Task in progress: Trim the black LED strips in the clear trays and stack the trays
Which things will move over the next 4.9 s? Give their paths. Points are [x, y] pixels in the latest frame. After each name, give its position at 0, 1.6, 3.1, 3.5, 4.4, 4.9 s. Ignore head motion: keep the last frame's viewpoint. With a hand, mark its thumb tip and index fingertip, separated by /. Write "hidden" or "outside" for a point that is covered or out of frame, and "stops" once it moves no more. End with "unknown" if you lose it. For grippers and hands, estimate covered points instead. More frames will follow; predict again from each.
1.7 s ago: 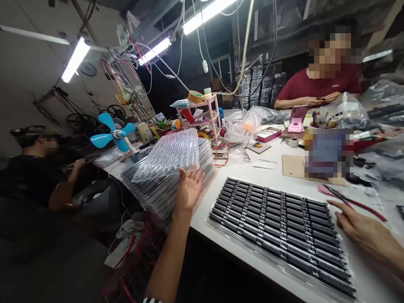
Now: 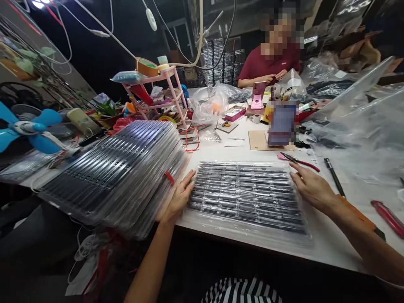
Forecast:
clear ribbed plastic tray cover: [246, 196] [247, 198] [252, 207] stops
clear tray of black LED strips: [107, 164] [107, 164] [195, 163] [239, 193] [249, 193] [258, 209]
clear ribbed plastic tray cover: [107, 162] [107, 162] [194, 161] [239, 191] [249, 191] [257, 207]
left hand: [196, 181]/[197, 171] [204, 192]/[203, 178] unknown
right hand: [290, 171]/[287, 163] [271, 181]/[268, 174] [204, 177]/[208, 180] [293, 185]/[284, 179] [300, 190]/[296, 180] [319, 203]/[304, 186]

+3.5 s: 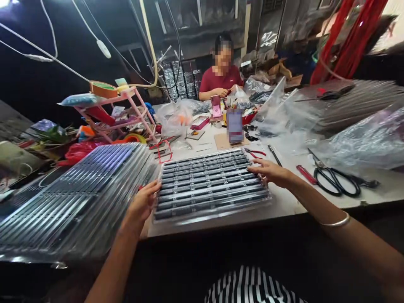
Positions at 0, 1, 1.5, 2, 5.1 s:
clear tray of black LED strips: [208, 185] [219, 185] [228, 194] [224, 156] [209, 186]
clear ribbed plastic tray cover: [208, 183] [218, 183] [225, 193] [219, 148] hidden
left hand: [163, 181]/[164, 179] [171, 194]/[172, 186] [171, 219]/[178, 199] [152, 184]/[161, 184] [172, 191]/[169, 189]
right hand: [245, 168]/[242, 166] [254, 171]/[252, 165] [267, 177]/[256, 168] unknown

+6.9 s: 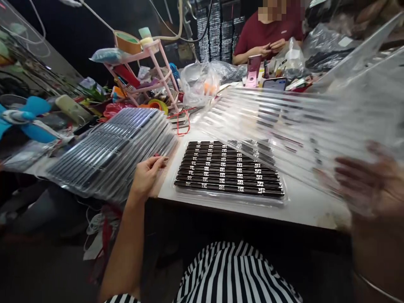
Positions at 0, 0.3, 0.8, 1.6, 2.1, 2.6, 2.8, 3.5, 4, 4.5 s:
clear tray of black LED strips: [227, 169] [227, 169] [227, 169] [227, 169] [229, 170] [240, 181] [236, 141] [230, 171] [230, 169] [228, 168]
clear ribbed plastic tray cover: [284, 139] [251, 126] [245, 149] [228, 166] [231, 168] [242, 180] [236, 143] hidden hidden hidden
clear ribbed plastic tray cover: hidden hidden hidden hidden hidden hidden [237, 137] [230, 170] [230, 167] [111, 121]
left hand: [166, 158]/[169, 159] [165, 162]/[168, 162] [162, 161]/[171, 161] [178, 163]/[180, 154] [183, 169]/[187, 160] [182, 191]/[187, 177] [172, 151]/[175, 144] [188, 152]/[185, 159] [175, 162]/[179, 156] [124, 153]/[104, 140]
right hand: [357, 158]/[354, 145] [322, 149]/[320, 136] [295, 149]/[292, 140] [281, 157]/[279, 150] [288, 165]/[271, 155] [296, 169]/[284, 156] [287, 135]/[287, 134] [265, 154]/[277, 168] [277, 166]/[280, 158] [295, 152]/[293, 143]

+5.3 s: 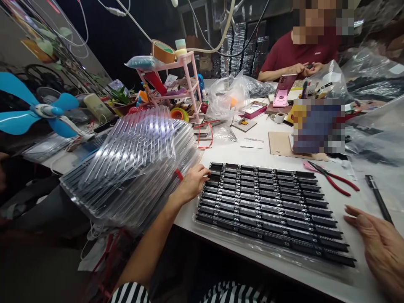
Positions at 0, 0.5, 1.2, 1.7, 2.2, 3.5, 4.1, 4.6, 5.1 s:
left hand: [208, 178]/[211, 177] [205, 175]/[213, 176] [219, 173]/[221, 163] [227, 169]/[231, 168] [227, 164]/[231, 165] [296, 198]/[287, 170] [298, 198]/[289, 170] [215, 157]/[211, 154] [213, 161]/[209, 159]

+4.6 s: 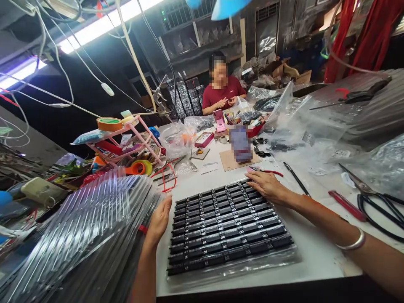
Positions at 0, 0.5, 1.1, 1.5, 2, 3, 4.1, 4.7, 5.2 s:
left hand: [173, 199]/[175, 196] [174, 203]/[175, 201] [178, 202]/[179, 196] [189, 202]/[186, 190] [200, 205]/[197, 190] [202, 259]/[189, 225] unknown
right hand: [249, 183]/[244, 177] [259, 183]/[244, 181] [262, 184]/[248, 183] [238, 200]/[230, 181] [220, 214]/[217, 189] [282, 220]/[277, 205] [279, 226]/[271, 207] [280, 227]/[276, 207] [285, 225]/[282, 211]

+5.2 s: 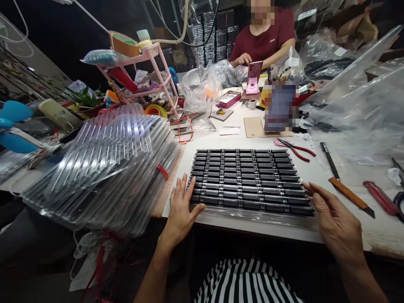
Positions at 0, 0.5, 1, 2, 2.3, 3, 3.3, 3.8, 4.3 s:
orange-handled knife: [351, 197] [349, 193] [339, 192] [219, 173] [211, 174] [218, 173] [218, 172] [350, 193] hidden
left hand: [204, 203]/[193, 178] [205, 202]/[197, 178] [214, 208]/[209, 189] [215, 210]/[214, 195] [215, 209]/[214, 195] [215, 210]/[214, 196] [214, 209]/[212, 194] [217, 207]/[206, 181] [245, 210]/[238, 180]
right hand: [312, 195]/[308, 184] [350, 196]/[351, 193] [321, 193]/[321, 185] [213, 176]/[218, 158] [208, 179]/[209, 160] [210, 174]/[219, 162] [212, 173]/[221, 158] [344, 180]/[355, 165] unknown

